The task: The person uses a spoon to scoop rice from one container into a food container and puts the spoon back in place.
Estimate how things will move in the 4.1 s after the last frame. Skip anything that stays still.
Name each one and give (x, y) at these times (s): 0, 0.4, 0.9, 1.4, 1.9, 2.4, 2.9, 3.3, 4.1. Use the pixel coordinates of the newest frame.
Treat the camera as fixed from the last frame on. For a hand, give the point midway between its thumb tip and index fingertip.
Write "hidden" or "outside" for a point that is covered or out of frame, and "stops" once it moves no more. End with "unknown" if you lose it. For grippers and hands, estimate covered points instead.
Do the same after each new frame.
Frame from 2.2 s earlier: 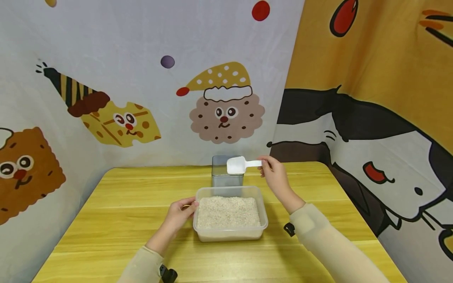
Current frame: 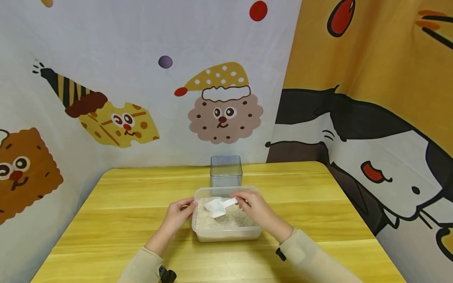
white plastic scoop: (222, 206) (220, 212) (215, 215) (217, 212) (220, 208) (224, 203) (226, 199) (230, 193) (239, 175)
right hand: (234, 199) (233, 204) (230, 206) (235, 203) (238, 199) (245, 195) (247, 193) (252, 189) (262, 171)

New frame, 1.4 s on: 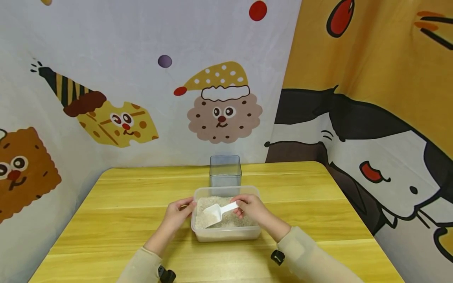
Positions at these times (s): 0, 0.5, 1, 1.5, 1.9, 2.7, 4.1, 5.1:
white plastic scoop: (217, 212) (219, 208) (223, 203) (225, 198) (229, 193) (238, 174) (243, 162) (238, 163)
right hand: (234, 203) (237, 199) (244, 194) (247, 192) (251, 188) (261, 171) (264, 156) (250, 159)

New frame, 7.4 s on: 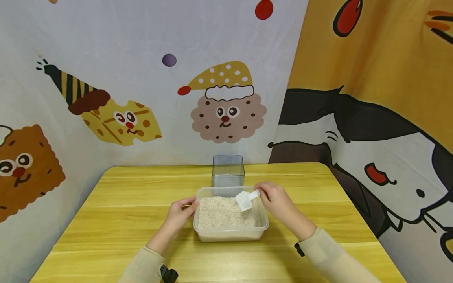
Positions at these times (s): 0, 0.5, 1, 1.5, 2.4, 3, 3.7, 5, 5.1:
white plastic scoop: (246, 200) (239, 206) (232, 208) (225, 210) (222, 210) (227, 203) (231, 198) (242, 167) (242, 166)
right hand: (257, 190) (253, 196) (246, 200) (241, 201) (241, 200) (248, 195) (254, 190) (265, 167) (265, 166)

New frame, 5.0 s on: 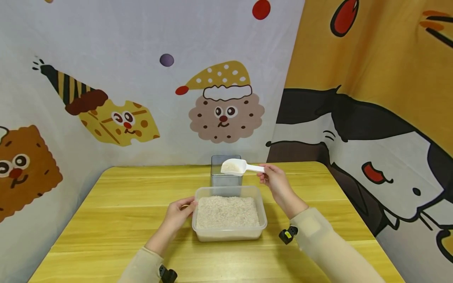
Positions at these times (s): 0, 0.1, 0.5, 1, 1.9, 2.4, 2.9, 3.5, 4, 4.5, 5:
white plastic scoop: (241, 167) (241, 166) (241, 163) (240, 163) (238, 165) (237, 165) (239, 163) (239, 171) (240, 180) (240, 195) (246, 204)
right hand: (263, 167) (263, 165) (263, 162) (260, 161) (250, 162) (251, 163) (260, 161) (262, 169) (262, 175) (258, 187) (258, 193)

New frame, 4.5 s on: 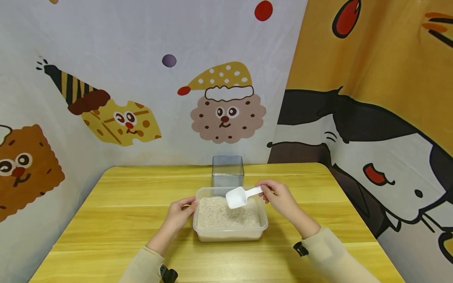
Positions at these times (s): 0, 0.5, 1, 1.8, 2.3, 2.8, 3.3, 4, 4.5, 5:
white plastic scoop: (241, 196) (247, 205) (249, 213) (236, 216) (232, 216) (229, 216) (226, 213) (232, 203) (235, 200) (237, 191)
right hand: (259, 187) (259, 194) (261, 199) (249, 205) (245, 206) (244, 205) (245, 202) (254, 195) (257, 193) (261, 187)

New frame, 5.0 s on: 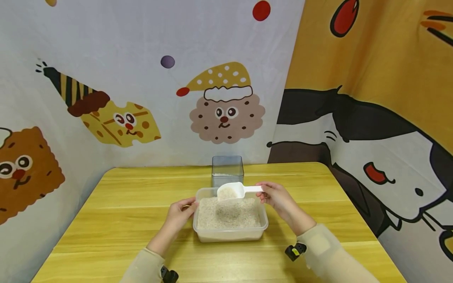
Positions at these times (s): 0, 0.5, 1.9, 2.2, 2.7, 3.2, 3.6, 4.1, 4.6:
white plastic scoop: (237, 191) (239, 179) (243, 164) (243, 163) (239, 163) (238, 164) (239, 161) (241, 164) (243, 174)
right hand: (260, 187) (262, 177) (264, 158) (261, 157) (250, 160) (251, 160) (260, 158) (263, 163) (265, 172)

